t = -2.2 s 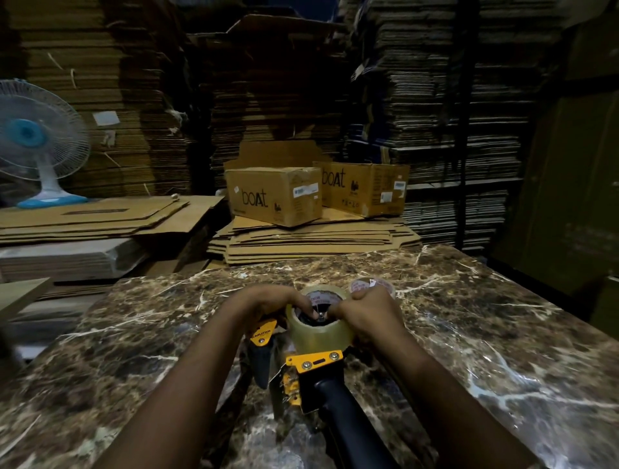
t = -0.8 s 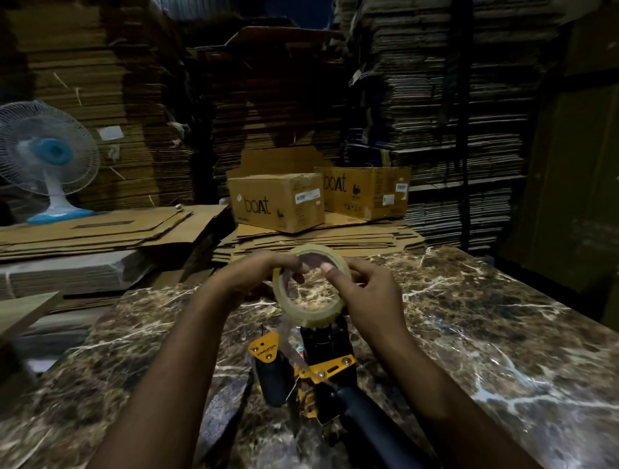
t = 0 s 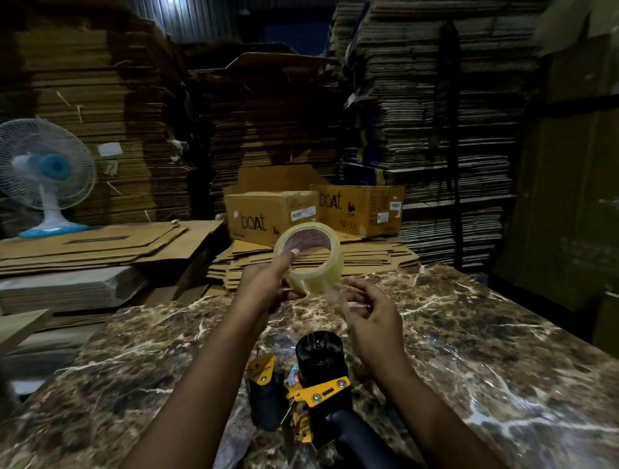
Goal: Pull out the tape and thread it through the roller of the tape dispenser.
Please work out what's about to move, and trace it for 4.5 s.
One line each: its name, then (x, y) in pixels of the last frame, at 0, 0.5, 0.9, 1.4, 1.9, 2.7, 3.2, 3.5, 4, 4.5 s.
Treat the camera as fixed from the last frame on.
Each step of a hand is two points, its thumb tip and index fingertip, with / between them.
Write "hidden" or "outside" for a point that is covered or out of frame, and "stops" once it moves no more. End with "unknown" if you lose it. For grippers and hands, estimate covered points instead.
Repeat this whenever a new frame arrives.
clear yellowish tape roll: (309, 257) (320, 264) (329, 271) (348, 290) (321, 324) (320, 338) (319, 340) (317, 341) (316, 345) (318, 353)
left hand: (298, 252)/(299, 266) (301, 257)/(313, 278) (325, 274)/(337, 306) (288, 272)/(301, 299) (264, 313)/(275, 324) (296, 324)/(298, 337) (292, 328)/(293, 331) (289, 327)/(291, 333) (288, 332)/(289, 343) (292, 337)/(285, 349)
right hand: (343, 307)/(343, 281) (337, 302)/(368, 245) (311, 322)/(372, 241) (336, 307)/(377, 254) (303, 332)/(338, 285) (318, 342)/(324, 303) (320, 349)/(328, 305) (316, 345)/(324, 305) (316, 351)/(319, 311) (319, 364)/(326, 327)

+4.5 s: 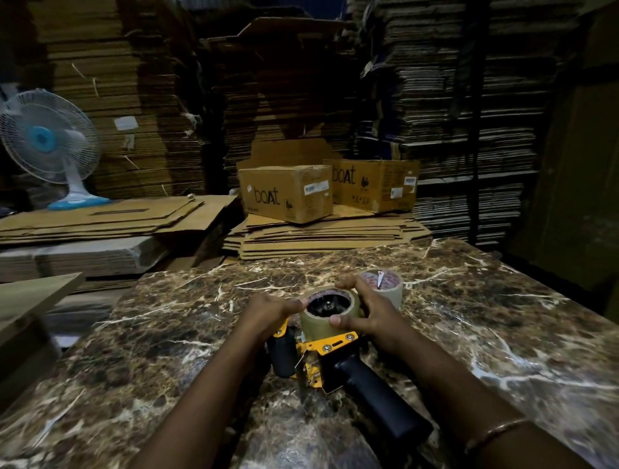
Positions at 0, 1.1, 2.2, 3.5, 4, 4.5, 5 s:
clear yellowish tape roll: (330, 312) (330, 318) (330, 319) (327, 318) (327, 317) (326, 318) (311, 322)
black and yellow tape dispenser: (325, 354) (309, 352) (308, 352) (308, 353) (310, 353) (308, 353) (305, 358)
left hand: (305, 298)/(298, 310) (261, 256)/(271, 280) (285, 346)/(295, 311) (289, 340)/(291, 315) (299, 333)/(296, 319) (271, 342)/(267, 341) (258, 355)/(263, 360)
right hand: (331, 320)/(338, 290) (330, 303)/(337, 279) (326, 314)/(331, 285) (324, 315)/(322, 280) (329, 313)/(325, 279) (333, 308)/(330, 279) (287, 347)/(285, 294)

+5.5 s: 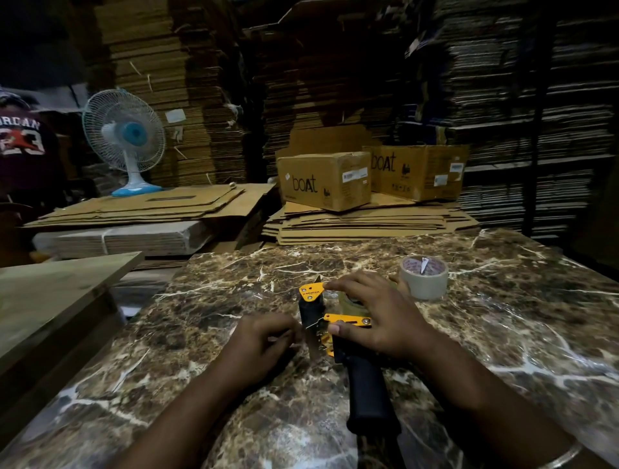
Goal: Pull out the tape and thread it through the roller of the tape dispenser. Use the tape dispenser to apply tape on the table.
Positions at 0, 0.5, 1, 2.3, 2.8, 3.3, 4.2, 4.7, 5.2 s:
clear yellowish tape roll: (350, 304) (350, 304) (357, 297) hidden (340, 286) (329, 291) hidden hidden (354, 283)
black and yellow tape dispenser: (344, 338) (344, 338) (345, 338) (326, 330) (318, 340) (314, 340) (311, 341) (314, 341) (297, 317)
left hand: (286, 335)/(299, 335) (308, 332)/(313, 327) (295, 339)/(290, 310) (277, 332)/(278, 331) (257, 321)/(260, 320) (248, 319)/(251, 315) (258, 318)/(254, 315) (262, 314)/(255, 312) (269, 308)/(248, 308)
right hand: (328, 323)/(323, 282) (329, 325)/(324, 281) (328, 328)/(347, 324) (303, 339)/(303, 306) (296, 344)/(302, 334) (292, 344)/(298, 332) (277, 359)/(271, 292) (269, 349)/(271, 294) (279, 325)/(279, 295)

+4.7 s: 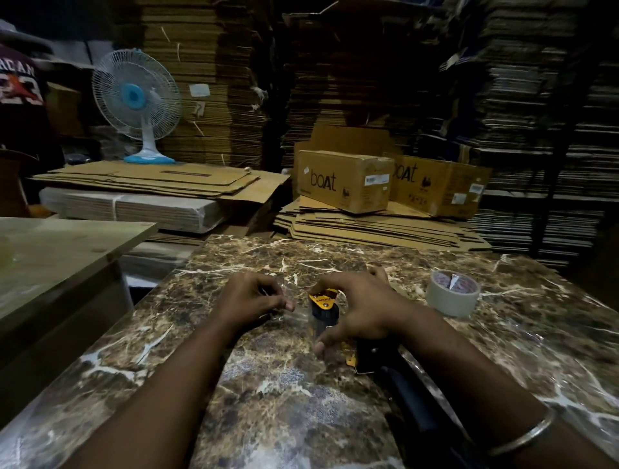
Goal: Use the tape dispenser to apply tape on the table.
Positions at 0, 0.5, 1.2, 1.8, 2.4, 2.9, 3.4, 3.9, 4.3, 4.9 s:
clear yellowish tape roll: hidden (396, 290) (387, 274) (379, 285) (378, 298) (378, 312) (381, 290) (401, 269) (377, 264) (375, 283)
black and yellow tape dispenser: (354, 343) (333, 315) (336, 294) (318, 309) (354, 335) (362, 355) (362, 328) (378, 308) (368, 303) (370, 326)
left hand: (294, 307)/(285, 303) (298, 301)/(276, 298) (278, 315)/(259, 312) (285, 331)/(258, 326) (295, 297)/(288, 310) (311, 298)/(301, 309) (294, 315)/(288, 311) (326, 292)/(326, 286) (323, 282)/(323, 295) (341, 277)/(311, 283)
right hand: (310, 344)/(309, 289) (316, 321)/(315, 291) (318, 287)/(317, 285) (299, 306)/(307, 297) (391, 314)/(400, 323) (407, 338)/(385, 366) (396, 321)/(354, 347) (398, 297)/(373, 340) (380, 293)/(389, 333) (387, 303)/(373, 343)

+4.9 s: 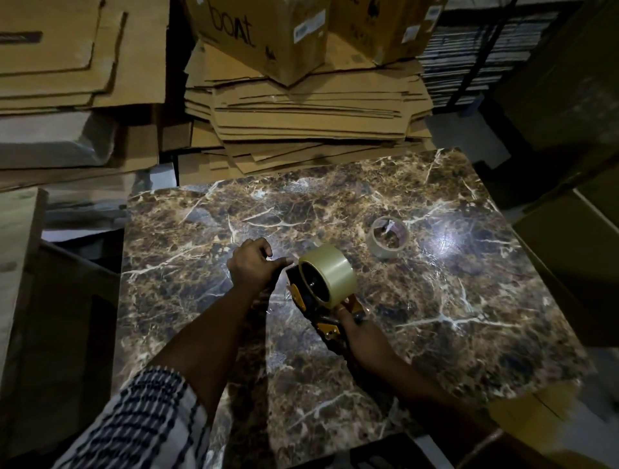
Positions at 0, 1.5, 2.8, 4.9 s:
clear yellowish tape roll: (326, 276) (331, 304) (321, 296) (451, 270)
black and yellow tape dispenser: (327, 323) (336, 344) (331, 337) (442, 308)
left hand: (295, 257)/(268, 261) (306, 297)/(300, 267) (307, 308)/(298, 276) (366, 323)/(355, 308)
right hand: (338, 305)/(329, 330) (355, 348)/(361, 354) (353, 337)/(357, 326) (466, 300)/(470, 307)

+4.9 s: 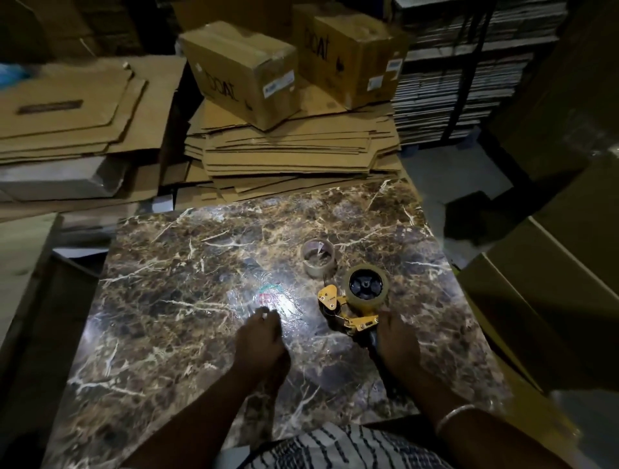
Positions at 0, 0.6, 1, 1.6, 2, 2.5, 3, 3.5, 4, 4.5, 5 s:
black and yellow tape dispenser: (356, 322) (337, 307) (334, 309) (334, 312) (333, 313) (332, 313) (331, 313) (333, 313) (334, 312) (331, 308) (328, 308)
left hand: (278, 330)/(276, 318) (321, 322)/(321, 318) (308, 316)/(311, 315) (272, 270)/(279, 269) (333, 345)/(318, 331) (322, 343)/(318, 338) (305, 326)/(306, 325) (298, 293)/(294, 292) (310, 288)/(299, 283) (309, 285)/(299, 281) (295, 275)/(281, 278)
right hand: (375, 315)/(383, 323) (342, 328)/(346, 317) (342, 335)/(344, 319) (342, 336)/(344, 323) (344, 335)/(344, 320) (344, 337)/(347, 322) (346, 339)/(347, 322) (344, 337)/(347, 321) (336, 329)/(344, 321) (312, 307)/(327, 297) (315, 309)/(328, 301)

